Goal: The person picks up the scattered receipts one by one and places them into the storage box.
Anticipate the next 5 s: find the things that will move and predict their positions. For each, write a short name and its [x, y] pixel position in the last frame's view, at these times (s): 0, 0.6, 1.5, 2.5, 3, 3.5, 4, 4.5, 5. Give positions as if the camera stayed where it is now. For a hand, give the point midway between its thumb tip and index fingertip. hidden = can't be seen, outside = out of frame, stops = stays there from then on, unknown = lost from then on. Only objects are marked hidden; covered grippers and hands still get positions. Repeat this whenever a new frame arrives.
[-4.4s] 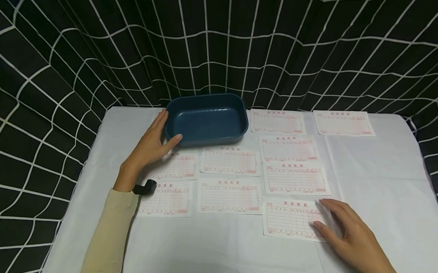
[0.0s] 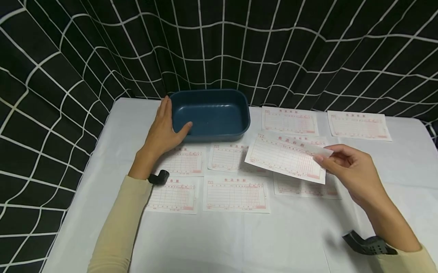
white receipt with red print: [287, 158] [260, 125] [217, 116] [202, 124] stops
white receipt with red print: [307, 187] [307, 187] [307, 187] [307, 187] [307, 187] [307, 187] [307, 187] [307, 187] [309, 177]
right hand: [318, 156] [291, 125] [244, 110] [271, 127] [296, 152] [315, 167] [319, 171] stops

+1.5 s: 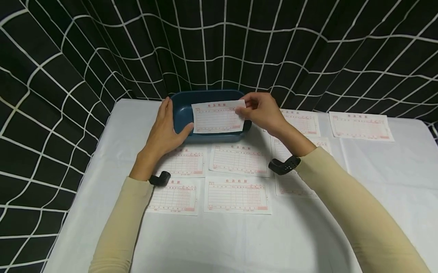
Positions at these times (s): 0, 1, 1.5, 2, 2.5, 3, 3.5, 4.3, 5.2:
white receipt with red print: [218, 117] [205, 124] stops
white receipt with red print: [300, 184] [300, 184] [300, 184] [300, 184] [300, 184] [300, 184] [314, 177] [313, 181] [319, 177]
right hand: [245, 111] [273, 128] [298, 153] [317, 168] [320, 172] [322, 172] [323, 174] [323, 172] [329, 177]

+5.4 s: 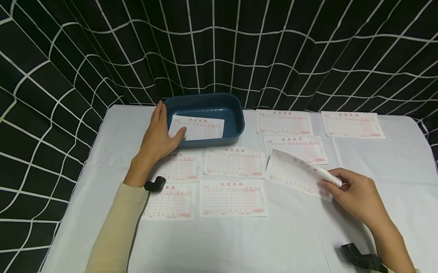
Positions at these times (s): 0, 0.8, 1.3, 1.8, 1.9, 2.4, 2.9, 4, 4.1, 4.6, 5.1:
white receipt with red print: [302, 174] [292, 156] [272, 141] [252, 123] [246, 120] [220, 121] [208, 122] [203, 129] stops
right hand: [323, 176] [315, 161] [298, 145] [281, 129] [276, 125] [250, 120] [236, 112] [267, 129] [267, 132] [256, 152] [254, 155]

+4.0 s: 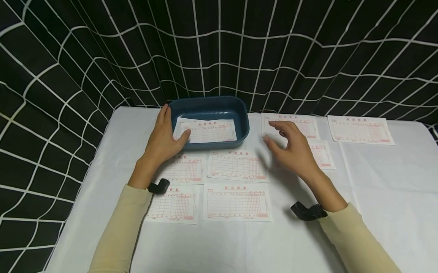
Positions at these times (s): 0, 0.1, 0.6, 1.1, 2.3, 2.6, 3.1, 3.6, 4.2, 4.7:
white receipt with red print: [238, 166] [238, 166] [238, 166] [238, 166] [238, 165] [239, 165] [241, 165] [242, 166] [246, 151] [236, 123]
right hand: [272, 132] [272, 136] [261, 156] [259, 159] [261, 163] [263, 160] [269, 161] [272, 160] [279, 151] [269, 126]

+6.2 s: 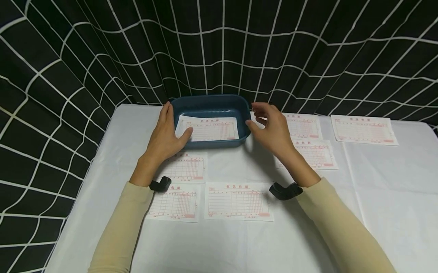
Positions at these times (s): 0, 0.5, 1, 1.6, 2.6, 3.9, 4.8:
white receipt with red print: [240, 202] [240, 202] [240, 202] [240, 202] [238, 201] [244, 190] [242, 140]
right hand: [257, 117] [264, 147] [263, 176] [264, 189] [264, 189] [274, 185] [275, 139]

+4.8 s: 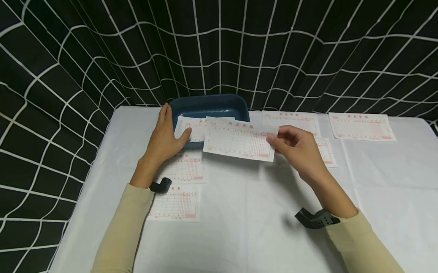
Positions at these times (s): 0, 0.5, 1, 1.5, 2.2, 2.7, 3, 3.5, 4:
white receipt with red print: [240, 140] [221, 119] [203, 123] [202, 129] stops
right hand: [274, 138] [253, 117] [233, 117] [222, 109] [214, 130] [211, 157] stops

